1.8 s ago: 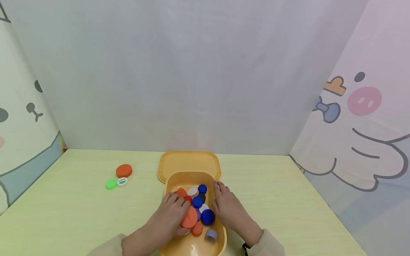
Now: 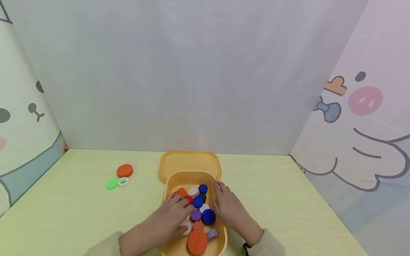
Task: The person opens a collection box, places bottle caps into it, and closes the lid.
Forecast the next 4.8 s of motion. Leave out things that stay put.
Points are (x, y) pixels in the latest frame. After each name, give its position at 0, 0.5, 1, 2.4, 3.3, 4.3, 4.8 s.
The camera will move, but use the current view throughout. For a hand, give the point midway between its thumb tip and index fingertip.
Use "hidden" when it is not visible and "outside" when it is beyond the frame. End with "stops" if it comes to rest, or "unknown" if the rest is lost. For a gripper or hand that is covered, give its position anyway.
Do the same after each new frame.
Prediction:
light green bottle cap: (112, 183) (112, 183) hidden (113, 183) (138, 183) (180, 219) (181, 237)
left hand: (190, 225) (173, 193) (138, 180) (104, 189) (133, 190) (181, 225) (183, 241)

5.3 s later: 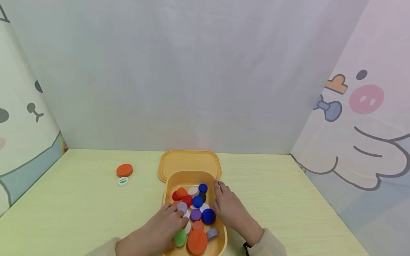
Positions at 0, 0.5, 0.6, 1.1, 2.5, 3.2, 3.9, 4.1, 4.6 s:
white bottle cap with green logo: (122, 181) (122, 181) (122, 181) (122, 181) (123, 181) (145, 180) (178, 199) (184, 205) (191, 215)
left hand: (181, 241) (180, 226) (179, 218) (151, 185) (117, 188) (141, 186) (178, 204) (184, 210) (191, 221)

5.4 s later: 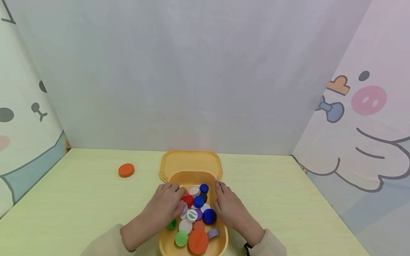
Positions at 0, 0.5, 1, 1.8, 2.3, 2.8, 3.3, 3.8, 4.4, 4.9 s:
large orange bottle cap: (126, 170) (126, 170) (126, 170) (128, 169) (128, 169) (131, 168) (147, 171) (170, 187) (181, 211) (182, 221)
left hand: (183, 203) (156, 182) (128, 177) (122, 176) (121, 177) (125, 174) (142, 177) (168, 193) (182, 217) (183, 226)

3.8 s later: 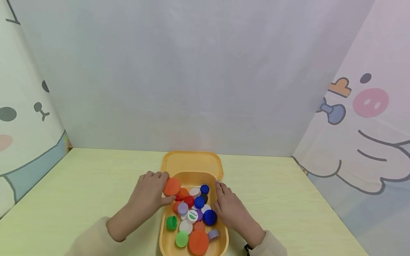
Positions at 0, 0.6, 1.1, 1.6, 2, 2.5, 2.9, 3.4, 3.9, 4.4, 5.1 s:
large orange bottle cap: (172, 187) (183, 212) (183, 221) (184, 226) stops
left hand: (170, 193) (183, 218) (184, 227) (183, 231) (184, 224) (177, 188) (164, 172) (157, 175) (157, 177) (158, 176) (158, 173)

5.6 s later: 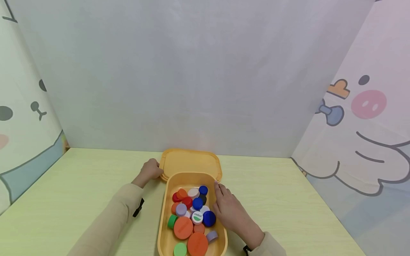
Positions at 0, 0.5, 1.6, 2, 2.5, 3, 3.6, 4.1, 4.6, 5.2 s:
yellow box lid: (190, 166) (190, 164) (190, 158) (192, 154) (194, 150) (196, 149) (196, 154) (195, 159) (192, 169) (191, 176)
left hand: (155, 174) (159, 172) (156, 166) (157, 162) (158, 159) (159, 158) (162, 154) (161, 157) stops
right hand: (214, 194) (215, 194) (216, 186) (224, 169) (225, 158) (227, 157) (230, 159) (230, 168) (226, 184) (217, 180)

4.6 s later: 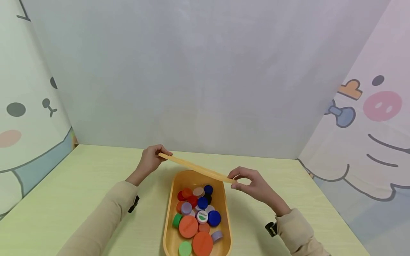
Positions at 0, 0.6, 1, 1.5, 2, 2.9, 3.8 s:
yellow box lid: (197, 169) (196, 175) (197, 178) (198, 184) (198, 188) (198, 204) (199, 213)
left hand: (166, 159) (166, 158) (166, 158) (166, 159) (170, 160) (185, 167) (185, 175)
right hand: (232, 184) (222, 180) (224, 179) (224, 184) (220, 185) (218, 177) (219, 184)

